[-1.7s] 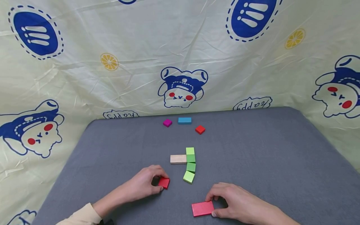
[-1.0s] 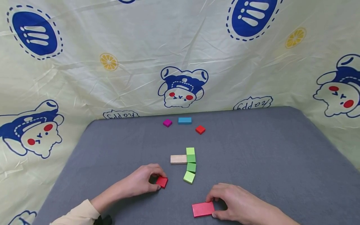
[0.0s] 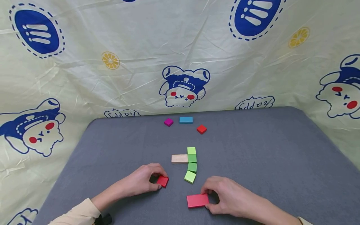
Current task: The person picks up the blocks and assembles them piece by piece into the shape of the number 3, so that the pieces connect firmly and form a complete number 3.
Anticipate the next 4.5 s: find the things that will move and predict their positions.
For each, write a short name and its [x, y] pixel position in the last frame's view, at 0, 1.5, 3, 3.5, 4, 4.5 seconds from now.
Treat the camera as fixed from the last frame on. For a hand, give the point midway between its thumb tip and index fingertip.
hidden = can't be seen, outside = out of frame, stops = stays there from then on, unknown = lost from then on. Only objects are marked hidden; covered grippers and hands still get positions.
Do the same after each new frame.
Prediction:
red rectangular block: [198, 201] [177, 185] stops
right hand: [210, 199] [189, 184] stops

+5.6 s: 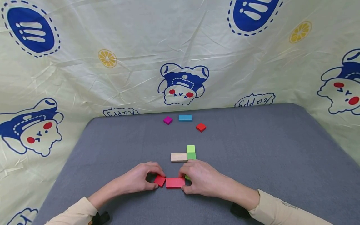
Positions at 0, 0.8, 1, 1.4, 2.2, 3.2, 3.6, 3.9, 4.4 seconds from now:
right hand: [188, 182] [188, 182] [188, 182] [187, 182] [194, 171] [210, 142] [211, 133] [211, 128] [207, 126]

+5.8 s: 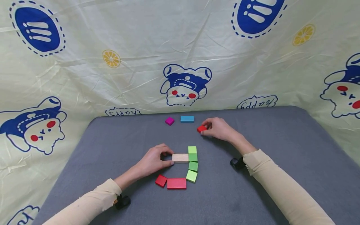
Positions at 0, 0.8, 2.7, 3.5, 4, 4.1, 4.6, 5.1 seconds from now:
small red square block: [202, 129] [192, 136] [190, 141] stops
right hand: [208, 129] [198, 136] [197, 139] [197, 140] [197, 140] [197, 140] [197, 140] [198, 128]

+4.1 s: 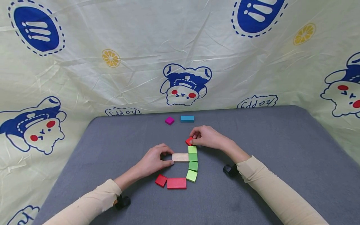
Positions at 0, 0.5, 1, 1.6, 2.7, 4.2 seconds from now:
right hand: [197, 140] [197, 139] [198, 128] [198, 118] stops

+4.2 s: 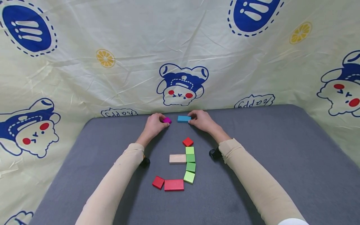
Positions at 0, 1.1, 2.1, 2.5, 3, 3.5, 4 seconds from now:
blue rectangular block: [184, 119] [184, 119] [185, 118] [185, 119] [184, 123] [180, 129] [177, 135]
small magenta square block: [167, 121] [168, 128] [164, 138] stops
left hand: [174, 121] [175, 128] [171, 139] stops
right hand: [195, 119] [195, 118] [194, 119] [195, 120] [195, 123] [191, 128] [189, 135]

